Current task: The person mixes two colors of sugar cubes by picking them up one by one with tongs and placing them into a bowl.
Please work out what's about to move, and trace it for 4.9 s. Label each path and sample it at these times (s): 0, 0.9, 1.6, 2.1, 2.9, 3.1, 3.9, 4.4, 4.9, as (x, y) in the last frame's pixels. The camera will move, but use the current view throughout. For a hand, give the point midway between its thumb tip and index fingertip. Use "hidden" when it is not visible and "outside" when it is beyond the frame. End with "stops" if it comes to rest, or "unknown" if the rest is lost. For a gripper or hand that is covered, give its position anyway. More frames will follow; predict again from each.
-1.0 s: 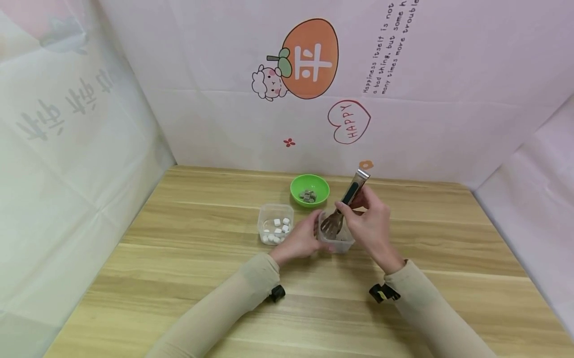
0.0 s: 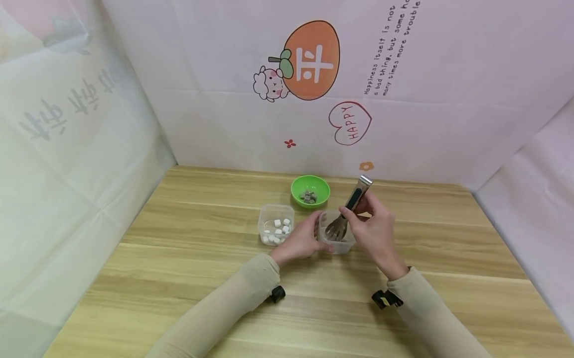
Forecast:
metal tongs with dark grip: (350, 207) (358, 177) (328, 159) (336, 162) (364, 192) (364, 196) (354, 205) (349, 207) (348, 207)
brown sugar cube: (331, 236) (332, 210) (312, 193) hidden hidden hidden hidden hidden hidden
right hand: (352, 206) (359, 173) (330, 154) (337, 157) (365, 188) (366, 194) (355, 203) (349, 206) (349, 204)

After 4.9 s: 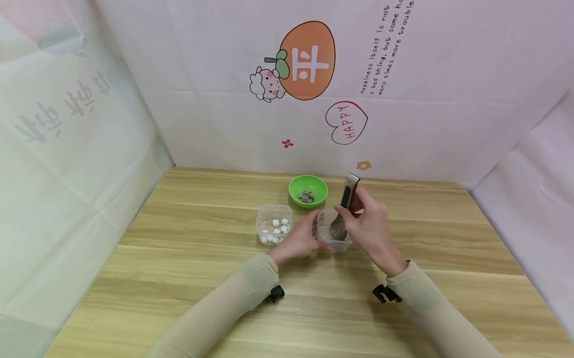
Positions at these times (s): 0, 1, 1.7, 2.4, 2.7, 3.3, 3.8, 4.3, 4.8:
metal tongs with dark grip: (345, 206) (345, 204) (350, 207) (356, 185) (343, 168) (323, 163) (349, 177) (351, 202) (348, 204)
brown sugar cube: hidden hidden (333, 235) (331, 215) (322, 200) (307, 195) hidden hidden hidden
right hand: (345, 203) (346, 203) (352, 206) (357, 181) (343, 163) (326, 157) (348, 174) (352, 200) (350, 203)

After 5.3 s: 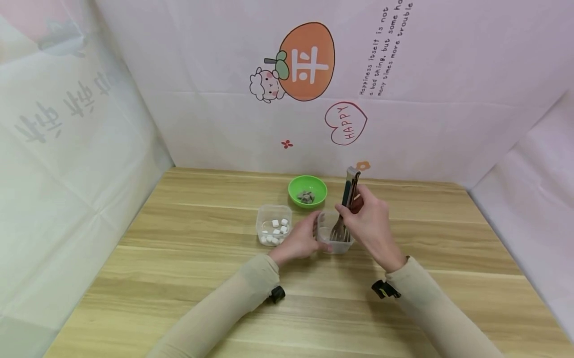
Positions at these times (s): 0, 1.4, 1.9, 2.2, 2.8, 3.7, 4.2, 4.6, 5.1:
metal tongs with dark grip: (346, 204) (354, 201) (350, 167) (335, 157) (339, 159) (392, 209) (408, 220) (417, 232) (423, 241)
clear plastic container for brown sugar cubes: (335, 233) (335, 233) (335, 233) (335, 233) (335, 233) (335, 233) (336, 232) (339, 232) (349, 232)
brown sugar cube: hidden (336, 236) (327, 203) (316, 190) hidden hidden hidden hidden hidden
left hand: (334, 230) (334, 230) (334, 229) (334, 230) (335, 231) (334, 230) (334, 230) (338, 230) (348, 231)
right hand: (348, 203) (356, 198) (353, 164) (337, 153) (341, 155) (390, 207) (409, 218) (417, 230) (424, 238)

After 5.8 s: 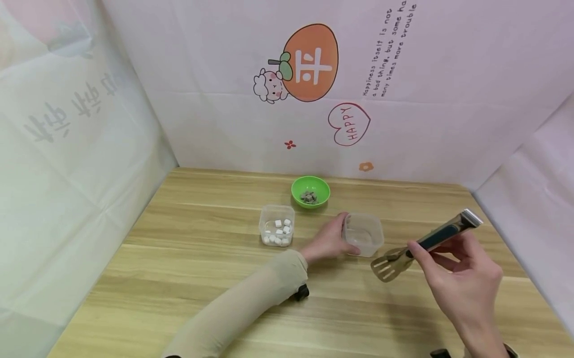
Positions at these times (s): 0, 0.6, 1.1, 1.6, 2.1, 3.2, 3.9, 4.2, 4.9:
metal tongs with dark grip: (427, 245) (421, 244) (420, 246) (402, 238) (383, 228) (333, 193) (283, 194) (279, 196) (277, 197)
left hand: (362, 234) (363, 233) (356, 224) (290, 202) (271, 216) (277, 222) stops
right hand: (429, 242) (423, 242) (422, 243) (403, 239) (385, 227) (333, 192) (285, 193) (281, 195) (278, 196)

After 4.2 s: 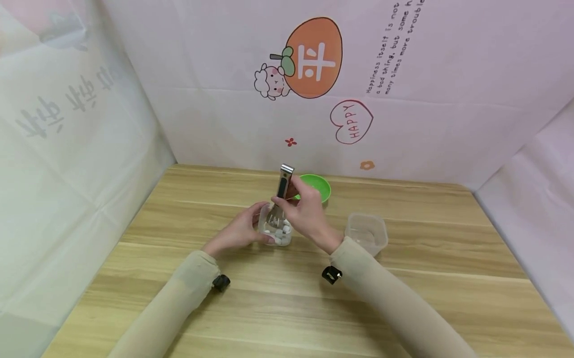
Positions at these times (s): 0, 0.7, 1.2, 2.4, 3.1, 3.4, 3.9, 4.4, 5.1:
metal tongs with dark grip: (281, 196) (279, 196) (281, 197) (314, 175) (329, 162) (333, 158) (321, 165) (286, 194) (285, 198)
white sugar cube: hidden hidden (275, 226) (291, 206) (311, 195) (314, 197) (317, 202) stops
right hand: (282, 194) (279, 195) (282, 195) (317, 173) (332, 156) (336, 155) (321, 165) (287, 193) (287, 199)

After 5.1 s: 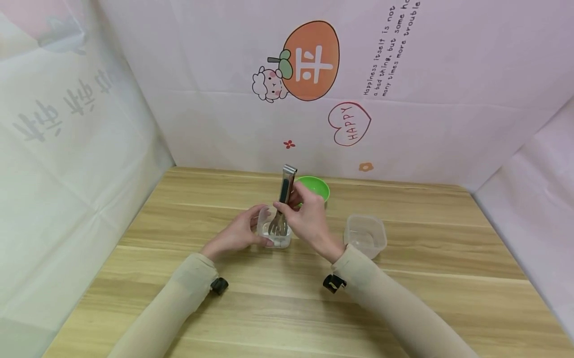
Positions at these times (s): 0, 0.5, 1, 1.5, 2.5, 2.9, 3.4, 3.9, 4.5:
metal tongs with dark grip: (283, 200) (287, 200) (290, 197) (296, 188) (333, 157) (336, 157) (339, 160) (324, 174) (296, 187)
white sugar cube: hidden (278, 233) (278, 230) (280, 223) (312, 191) (318, 190) (318, 200) hidden hidden
right hand: (285, 200) (287, 199) (290, 195) (298, 186) (336, 153) (338, 154) (341, 157) (325, 172) (298, 188)

